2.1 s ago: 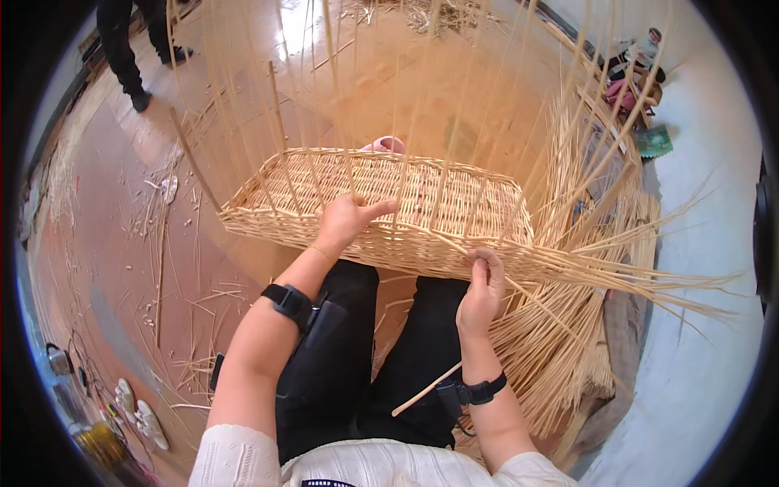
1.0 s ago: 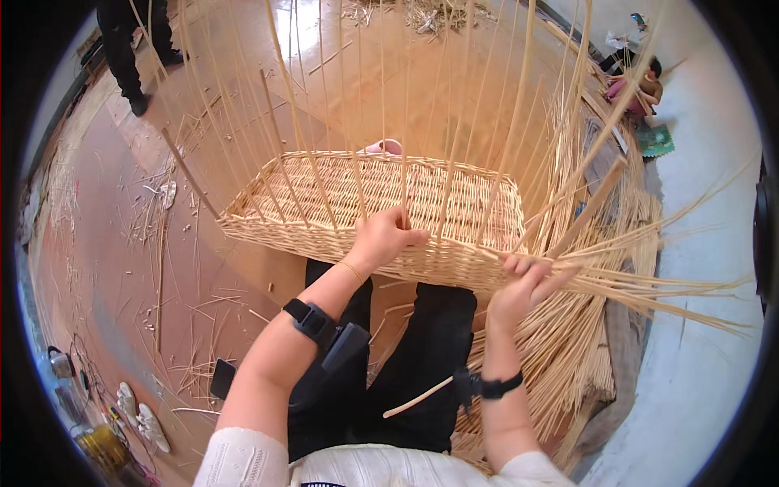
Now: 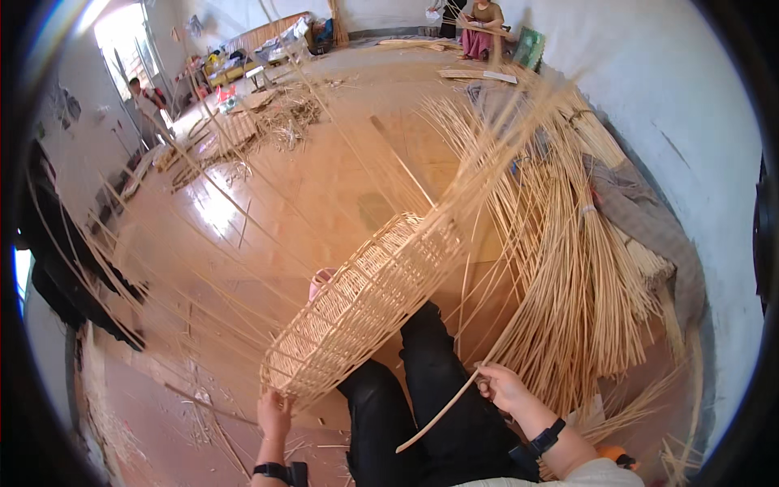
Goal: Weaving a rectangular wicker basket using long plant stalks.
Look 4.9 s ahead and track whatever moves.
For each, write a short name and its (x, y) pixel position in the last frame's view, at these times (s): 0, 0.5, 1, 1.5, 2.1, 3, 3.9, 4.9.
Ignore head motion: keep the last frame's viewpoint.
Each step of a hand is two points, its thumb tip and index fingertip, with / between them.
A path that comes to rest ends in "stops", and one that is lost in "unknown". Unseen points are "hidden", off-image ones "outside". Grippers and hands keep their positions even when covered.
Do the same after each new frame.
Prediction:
rectangular wicker basket: (363, 304) (374, 284) (396, 280) (387, 301) (356, 299) (343, 312) (324, 306) (341, 294)
long plant stalk: (505, 337) (544, 288) (525, 313) (577, 327) (497, 335) (479, 323) (412, 270) (502, 305)
left hand: (292, 398)/(281, 399) (367, 376)/(350, 353) (384, 399)/(381, 361) (383, 392)/(377, 376) (359, 382)/(357, 380) (354, 368)/(348, 360) (373, 352)/(367, 356) (369, 343)/(364, 347)
right hand: (485, 364)/(484, 367) (462, 387)/(464, 382) (482, 375)/(476, 377) (537, 350)/(538, 346) (455, 344)/(458, 341) (441, 336)/(445, 334) (396, 323)/(393, 308) (462, 321)/(449, 321)

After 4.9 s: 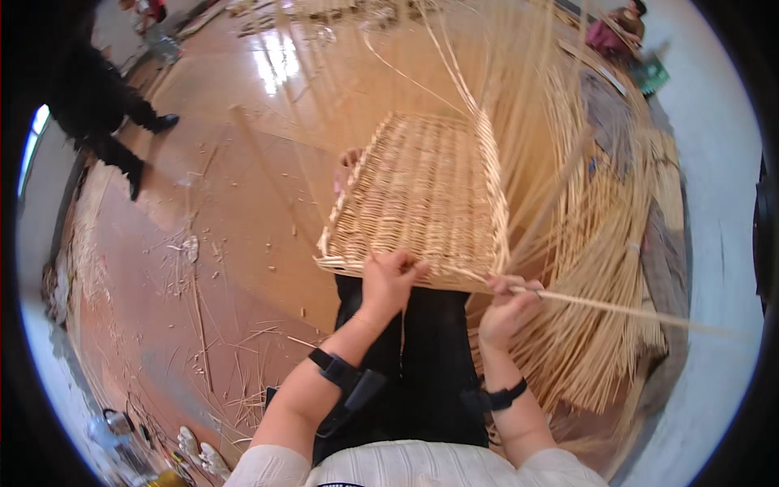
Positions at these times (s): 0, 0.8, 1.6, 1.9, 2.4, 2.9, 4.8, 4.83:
rectangular wicker basket: (420, 201) (424, 218) (399, 219) (397, 223) (413, 215) (431, 212) (492, 207) (492, 208)
long plant stalk: (578, 301) (555, 366) (533, 241) (535, 183) (551, 255) (582, 277) (447, 71) (447, 68)
left hand: (424, 267)/(416, 268) (400, 275)/(389, 269) (455, 283)/(436, 287) (442, 277)/(427, 283) (427, 288)/(419, 270) (451, 303)/(448, 280) (455, 250)/(448, 240) (453, 251)/(448, 240)
right hand: (537, 294)/(521, 287) (483, 332)/(473, 322) (485, 261)/(491, 235) (482, 243)/(513, 199) (546, 260)/(519, 248) (549, 292)/(511, 313) (430, 275)/(440, 258) (431, 276)/(443, 258)

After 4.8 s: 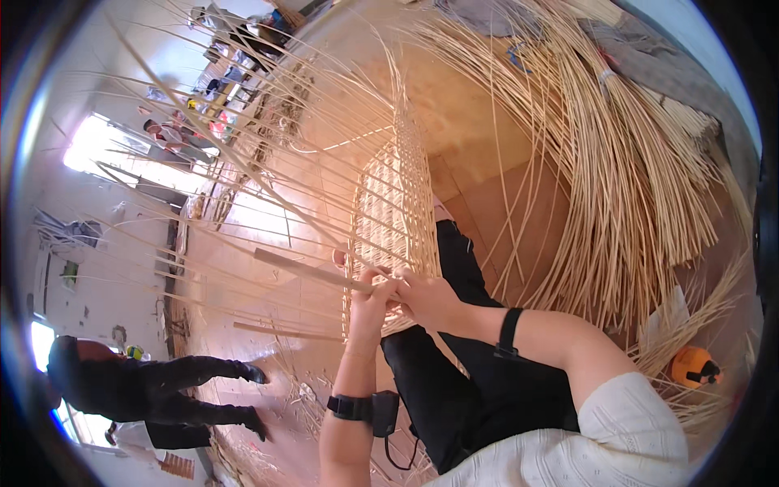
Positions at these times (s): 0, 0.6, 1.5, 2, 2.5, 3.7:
rectangular wicker basket: (394, 222) (383, 230) (383, 253) (377, 258) (370, 262) (370, 269)
long plant stalk: (268, 195) (397, 163) (425, 212) (411, 217) (265, 284) (423, 210)
left hand: (389, 279)/(387, 272) (377, 301)/(390, 295) (364, 350)/(362, 347) (384, 331)/(382, 338) (377, 334)/(384, 344) (352, 340)/(353, 341)
right hand: (401, 304)/(395, 286) (397, 239)/(407, 243) (388, 316)/(392, 305) (392, 294)/(395, 287) (319, 318)/(286, 309) (393, 280)/(391, 275)

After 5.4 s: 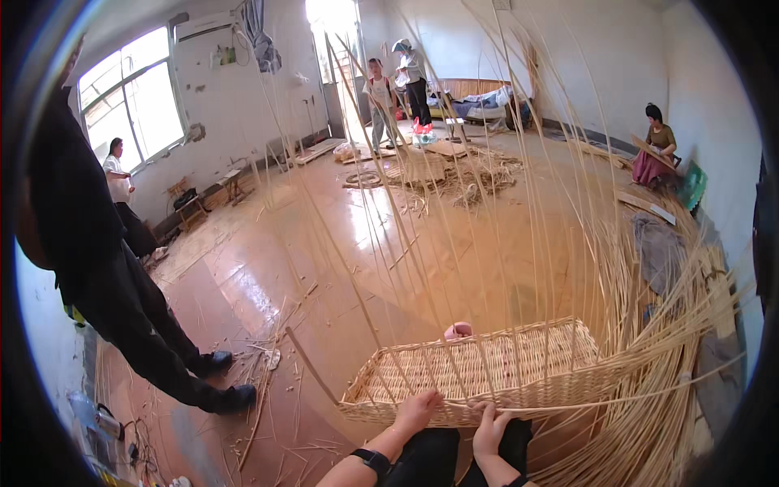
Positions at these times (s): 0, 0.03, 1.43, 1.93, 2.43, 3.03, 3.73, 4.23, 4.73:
long plant stalk: (602, 403) (604, 403) (575, 404) (580, 402) (580, 403) (579, 402) (575, 403) (570, 407) (473, 279)
left hand: (440, 397)/(437, 398) (441, 396)/(439, 398) (445, 392)/(442, 396) (445, 392)/(443, 395) (445, 391)/(442, 397) (445, 391)/(442, 396) (445, 392)/(442, 397) (462, 396)/(455, 391) (462, 386)/(452, 393)
right hand: (492, 404)/(497, 396) (494, 403)/(500, 396) (461, 416)/(454, 420) (466, 420)/(459, 422) (459, 422)/(454, 424) (459, 422)/(454, 424) (464, 422)/(461, 420) (526, 403)/(537, 393) (472, 322)/(476, 289)

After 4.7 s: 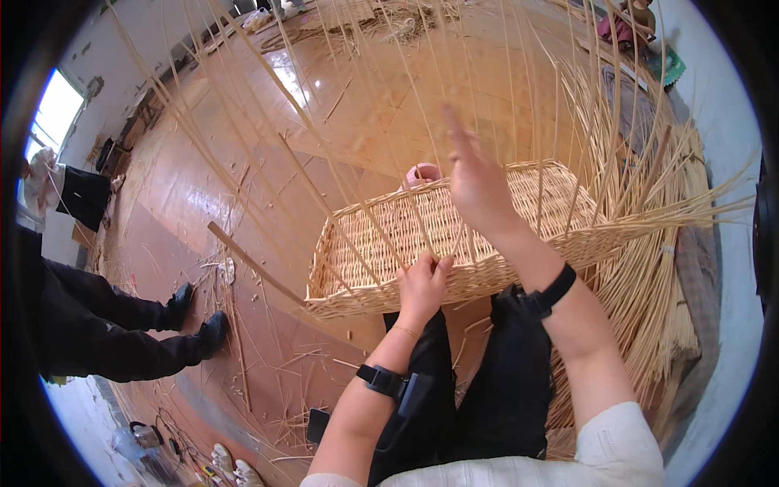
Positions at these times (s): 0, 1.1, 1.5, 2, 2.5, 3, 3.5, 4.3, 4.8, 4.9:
rectangular wicker basket: (456, 241) (447, 239) (445, 237) (441, 238) (448, 236) (448, 243) (438, 232) (491, 223) (464, 214) (457, 218)
long plant stalk: (444, 103) (622, 270) (619, 279) (535, 130) (648, 254) hidden hidden hidden hidden hidden
left hand: (451, 258)/(438, 268) (488, 156)/(482, 138) (477, 269)/(465, 265) (482, 248)/(468, 256) (488, 230)/(481, 223) (328, 293)/(327, 285) (347, 342)/(337, 334) (535, 348)/(557, 316) (450, 286)/(438, 264) (448, 287)/(440, 265)
right hand: (457, 168)/(456, 117) (523, 267)/(536, 248) (553, 274)/(556, 266) (530, 174)/(544, 137) (612, 250)/(621, 235) (596, 290)/(591, 282) (559, 366)/(554, 374) (553, 344)/(544, 352) (553, 327)/(562, 331) (554, 325)/(562, 330)

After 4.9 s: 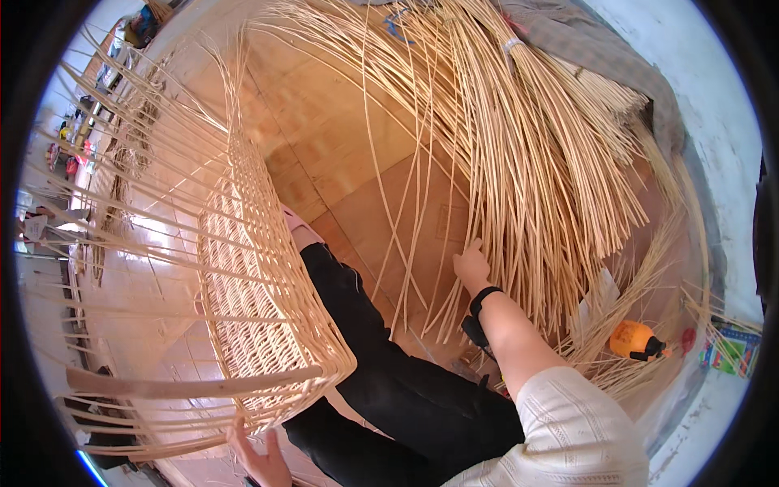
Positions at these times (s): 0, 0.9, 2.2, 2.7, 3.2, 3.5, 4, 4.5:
rectangular wicker basket: (265, 292) (266, 313) (261, 307) stops
bunch of plant stalks: hidden (488, 211) (502, 209) (415, 290) (179, 363) (508, 307) (507, 313) (479, 347)
left hand: (261, 427)/(240, 418) (323, 448)/(305, 439) (353, 422)/(358, 416) (400, 459)/(400, 444) outside (417, 484)/(415, 470) (434, 447)/(439, 434) (412, 458)/(415, 439)
right hand: (460, 255)/(475, 245) (473, 230)/(472, 231) (497, 235)/(485, 232) (384, 338)/(362, 330) outside (475, 263)/(462, 268) (467, 344)/(456, 345) (477, 376)/(477, 386)

